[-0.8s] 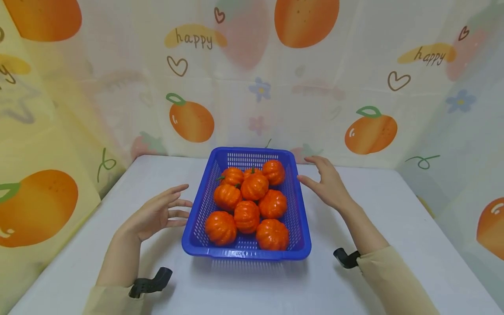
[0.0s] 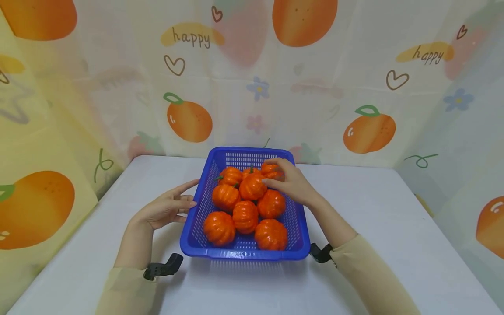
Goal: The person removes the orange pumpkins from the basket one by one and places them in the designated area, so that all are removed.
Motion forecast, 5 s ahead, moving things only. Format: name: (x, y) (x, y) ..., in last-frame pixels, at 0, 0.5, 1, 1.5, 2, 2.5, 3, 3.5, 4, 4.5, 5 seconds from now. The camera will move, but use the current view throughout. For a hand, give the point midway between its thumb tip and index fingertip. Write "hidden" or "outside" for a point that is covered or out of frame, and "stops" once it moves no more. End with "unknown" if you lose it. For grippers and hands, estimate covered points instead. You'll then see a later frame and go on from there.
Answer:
small orange pumpkin: (253, 186) (253, 186) (253, 186) (256, 183) (266, 171) (285, 159) (298, 158) (311, 159) (318, 162) (321, 164) (319, 168)
right hand: (259, 171) (248, 174) (247, 183) (251, 180) (262, 169) (277, 160) (294, 154) (308, 157) (315, 162) (318, 164) (317, 169)

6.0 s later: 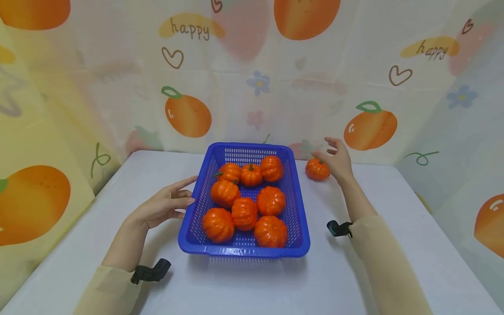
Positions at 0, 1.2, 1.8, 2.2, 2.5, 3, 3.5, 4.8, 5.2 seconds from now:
small orange pumpkin: (244, 214) (244, 214) (244, 214) (246, 214) (247, 212) (251, 203) (256, 188) (321, 146) (339, 151)
right hand: (314, 145) (237, 196) (233, 214) (237, 213) (237, 210) (243, 200) (252, 184) (320, 144) (338, 149)

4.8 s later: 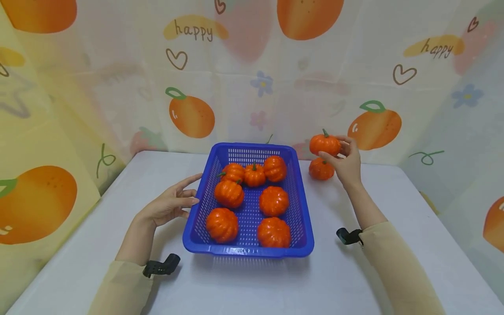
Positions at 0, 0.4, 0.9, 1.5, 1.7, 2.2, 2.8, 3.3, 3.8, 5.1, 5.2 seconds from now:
small orange pumpkin: (324, 145) (343, 150) (357, 162) (352, 172) stops
right hand: (323, 144) (341, 149) (356, 161) (352, 171) (352, 174) (354, 172) (359, 154) (318, 149) (269, 174) (259, 238) (260, 238)

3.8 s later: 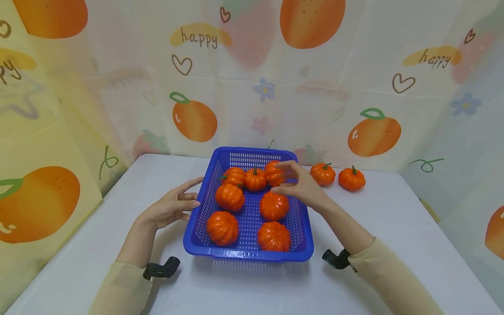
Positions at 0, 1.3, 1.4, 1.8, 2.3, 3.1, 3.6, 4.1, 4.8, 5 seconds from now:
small orange pumpkin: (274, 237) (273, 237) (273, 237) (271, 234) (268, 221) (286, 180) (310, 162) (350, 149) (387, 168) (389, 175)
right hand: (269, 177) (259, 241) (260, 241) (260, 236) (259, 219) (283, 181) (306, 164) (346, 149) (384, 164) (387, 170)

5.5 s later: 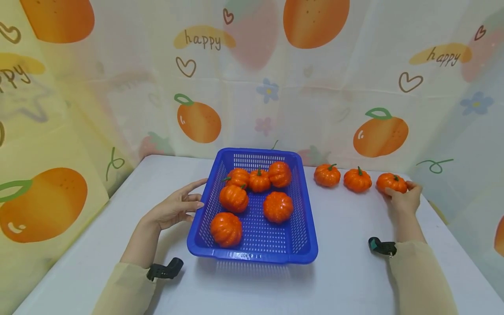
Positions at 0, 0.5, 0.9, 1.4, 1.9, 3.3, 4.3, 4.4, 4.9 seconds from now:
small orange pumpkin: (278, 207) (278, 207) (278, 207) (278, 207) (278, 207) (275, 208) (266, 195) (268, 191) (282, 177)
right hand: (393, 183) (395, 183) (401, 171) (372, 153) (316, 154) (258, 208) (258, 195) (259, 191) (278, 176)

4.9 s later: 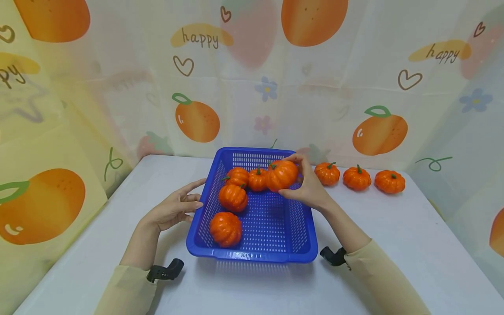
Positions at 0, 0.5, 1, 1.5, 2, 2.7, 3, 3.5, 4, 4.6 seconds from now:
small orange pumpkin: (281, 176) (303, 165) (324, 161) (336, 177) (331, 196) stops
right hand: (277, 175) (299, 164) (321, 160) (330, 177) (328, 194) (331, 196) (332, 192) (333, 174) (307, 167) (228, 172)

